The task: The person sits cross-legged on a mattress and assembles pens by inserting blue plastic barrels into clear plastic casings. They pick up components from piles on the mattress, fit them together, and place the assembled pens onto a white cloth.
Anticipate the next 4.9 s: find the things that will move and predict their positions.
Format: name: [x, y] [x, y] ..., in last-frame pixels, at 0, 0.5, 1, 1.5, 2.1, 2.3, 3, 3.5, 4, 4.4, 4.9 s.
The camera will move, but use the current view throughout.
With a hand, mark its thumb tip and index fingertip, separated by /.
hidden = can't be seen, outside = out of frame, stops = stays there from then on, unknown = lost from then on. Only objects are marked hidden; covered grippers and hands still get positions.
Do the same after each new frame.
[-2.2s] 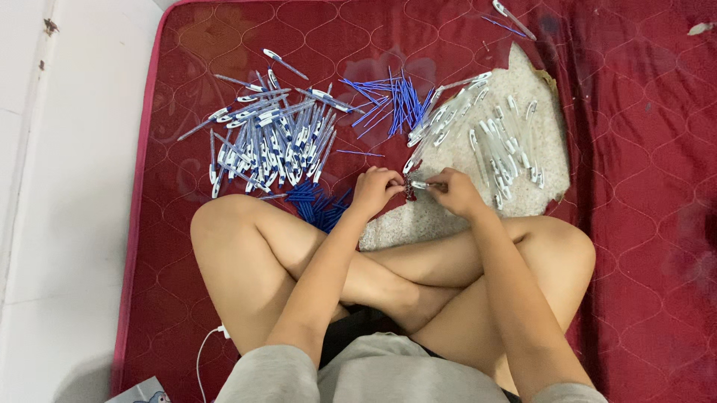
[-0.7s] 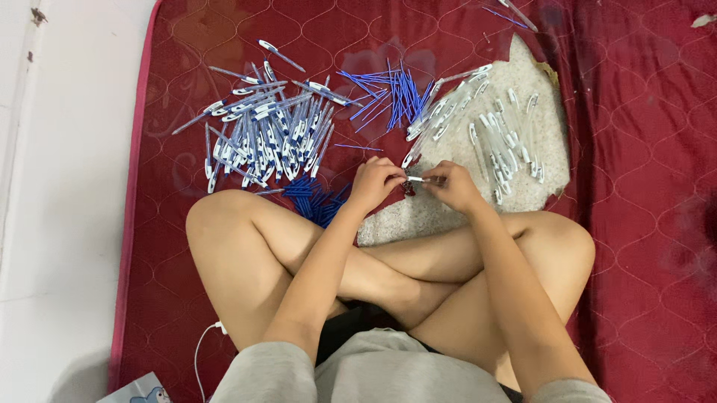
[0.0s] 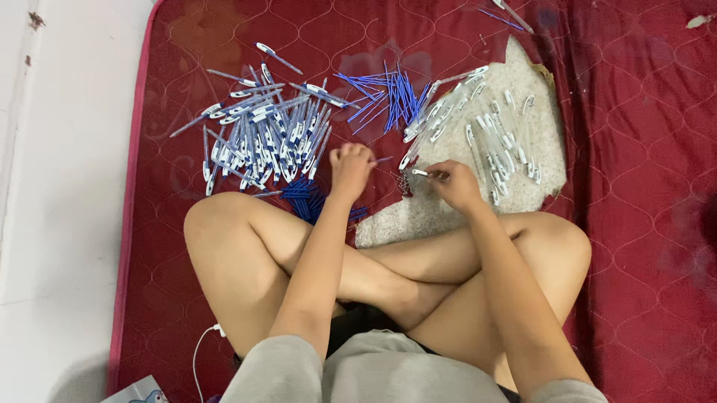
clear pen casing with white clip: [427, 174] [424, 176] [416, 190] [422, 180] [422, 180] [420, 180] [417, 180] [414, 185] [413, 184] [420, 185] [420, 184]
thin blue ink refill: [378, 160] [400, 174] [396, 180] [397, 169] [396, 169] [393, 169] [396, 180] hidden hidden hidden hidden
dark blue pen grip barrel: hidden hidden hidden hidden [367, 181] [373, 168] [386, 179] [400, 185] [399, 184] [392, 182] hidden
left hand: [376, 162]/[374, 160] [397, 173]/[393, 170] [406, 189]/[400, 176] [351, 204]/[345, 187] [371, 169]/[370, 167] [384, 173]/[377, 163] [391, 184]/[385, 175] [399, 191]/[401, 181] [396, 185]/[394, 180] [407, 182]/[403, 185] [408, 192]/[416, 174]
right hand: [427, 180]/[424, 169] [426, 182]/[422, 173] [412, 194]/[397, 181] [424, 185]/[408, 169] [426, 183]/[408, 168] [423, 182]/[407, 169] [430, 186]/[412, 181] [429, 195]/[412, 191] [426, 191]/[408, 183] [416, 189]/[407, 178] [419, 188]/[416, 178]

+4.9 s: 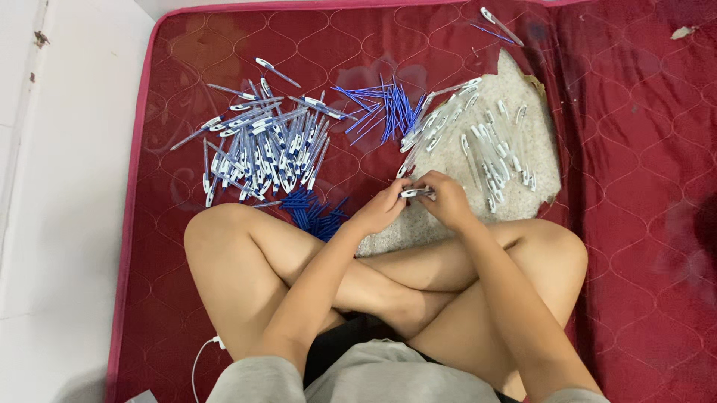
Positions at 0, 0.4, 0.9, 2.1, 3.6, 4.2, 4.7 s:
left hand: [406, 200]/[413, 183] [400, 182]/[404, 181] [401, 188]/[402, 185] [406, 202]/[403, 196] [392, 174]/[390, 169] [397, 175]/[400, 170] [397, 176]/[399, 173]
right hand: [416, 196]/[414, 187] [423, 188]/[421, 177] [421, 191]/[419, 183] [417, 198]/[415, 191] [425, 179]/[432, 185] [419, 181]/[419, 189] [420, 182]/[419, 190]

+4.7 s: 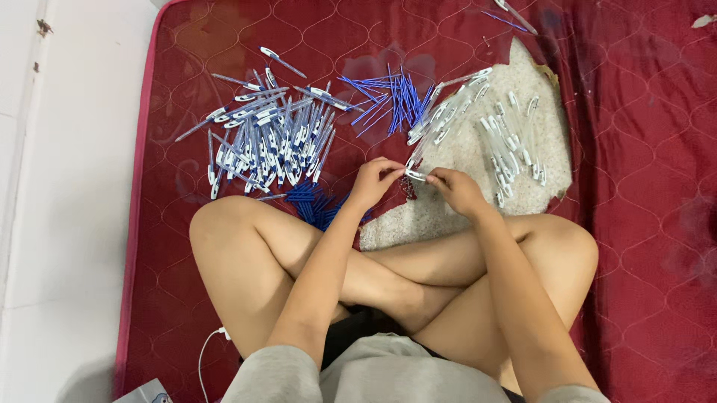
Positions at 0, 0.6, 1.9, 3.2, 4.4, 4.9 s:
clear pen casing with white clip: [421, 177] [433, 165] [434, 165] [411, 191] [416, 186] [417, 182]
thin blue ink refill: hidden hidden [395, 162] [399, 183] stops
dark blue pen grip barrel: hidden hidden hidden hidden [374, 175] [389, 180]
left hand: [405, 170]/[407, 167] [383, 147]/[377, 123] [376, 165]/[386, 161] [403, 189]/[398, 182] [380, 178]/[375, 173] [397, 184]/[395, 178]
right hand: [427, 176]/[426, 184] [431, 169]/[426, 164] [433, 167]/[428, 162] [418, 200]/[402, 180] [422, 191]/[413, 184] [426, 189]/[415, 182]

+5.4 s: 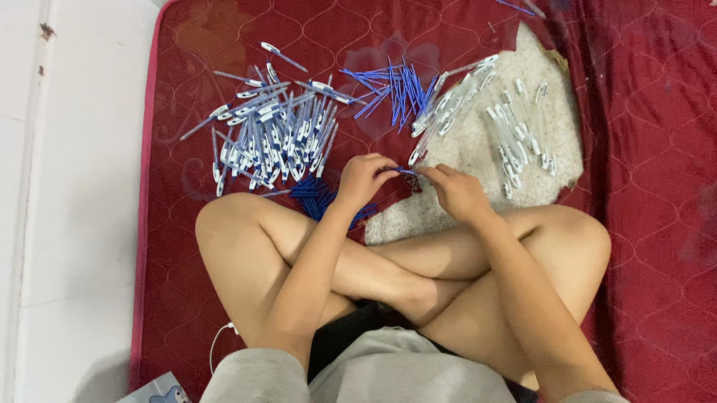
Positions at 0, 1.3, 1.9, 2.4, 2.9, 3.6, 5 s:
dark blue pen grip barrel: [395, 169] [409, 178] hidden hidden hidden hidden hidden
left hand: [399, 171]/[399, 166] [405, 182]/[409, 175] [408, 180]/[406, 174] [411, 174]/[409, 191] [414, 189]/[407, 184] [413, 171]/[410, 177] [403, 173]/[404, 163]
right hand: [431, 179]/[419, 172] [426, 180]/[426, 170] [429, 181]/[427, 171] [427, 182]/[427, 173] [424, 186]/[423, 175] [423, 178]/[422, 164] [496, 162]/[500, 158]

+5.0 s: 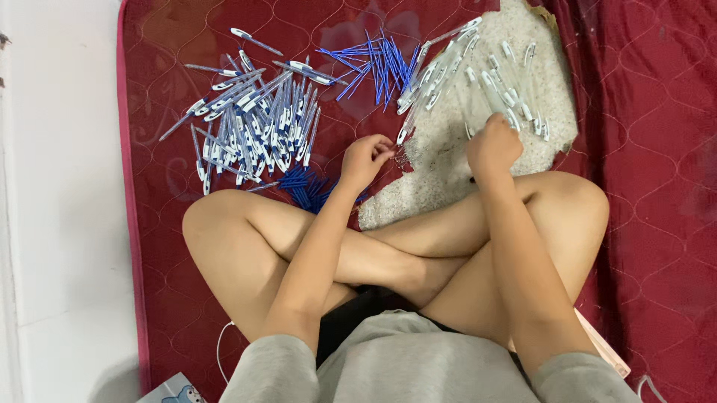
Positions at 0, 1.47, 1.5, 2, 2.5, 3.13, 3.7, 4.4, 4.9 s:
clear pen casing with white clip: [494, 112] [420, 150] [420, 150] [419, 157] [434, 140] [441, 142] [439, 142] [424, 151] [433, 134]
thin blue ink refill: hidden hidden hidden hidden hidden hidden [348, 102] [368, 135] [407, 144]
left hand: [393, 155]/[393, 144] [406, 153]/[412, 146] [405, 153]/[412, 146] [411, 162]/[407, 156] [357, 100]/[353, 77] [348, 112]/[343, 114] [345, 122]/[326, 112] [386, 147]/[386, 144] [390, 159]/[400, 146]
right hand: [487, 134]/[491, 130] [420, 156]/[430, 155] [420, 156]/[430, 155] [419, 162]/[425, 157] [426, 142]/[423, 145] [429, 134]/[442, 160] [428, 135]/[433, 157] [414, 152]/[409, 139] [429, 134]/[422, 128]

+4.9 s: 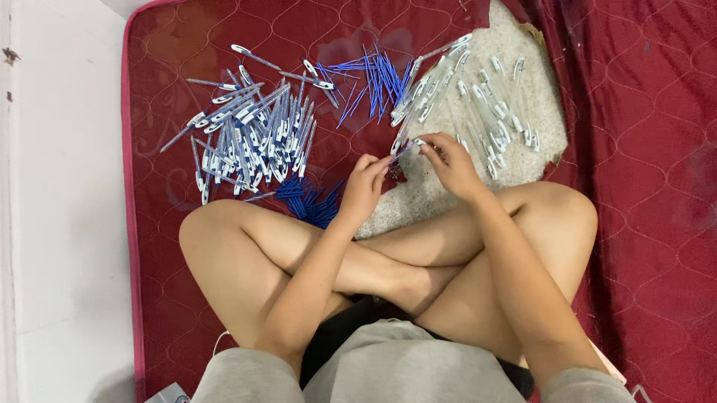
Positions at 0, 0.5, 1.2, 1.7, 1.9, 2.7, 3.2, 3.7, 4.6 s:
clear pen casing with white clip: [425, 144] [428, 144] [408, 173] [409, 173] [409, 175] [410, 172] [406, 174] [408, 174] [412, 177]
thin blue ink refill: [400, 153] [400, 151] [394, 174] [391, 173] [392, 176] [390, 173] hidden hidden hidden
dark blue pen grip barrel: hidden hidden hidden hidden [364, 195] [371, 175] [390, 176] [385, 175] hidden
left hand: [383, 169]/[393, 156] [379, 166]/[390, 154] [394, 175]/[393, 172] [357, 204]/[354, 194] [367, 197]/[365, 193] [377, 180]/[377, 174] [391, 178]/[392, 175] [397, 176]/[392, 172] [400, 186]/[396, 182]
right hand: [420, 145]/[413, 139] [423, 143]/[416, 137] [404, 178]/[393, 169] [411, 176]/[399, 172] [411, 177]/[401, 174] [412, 175]/[404, 171] [410, 178]/[397, 168] [406, 179]/[403, 171] [408, 184]/[403, 172]

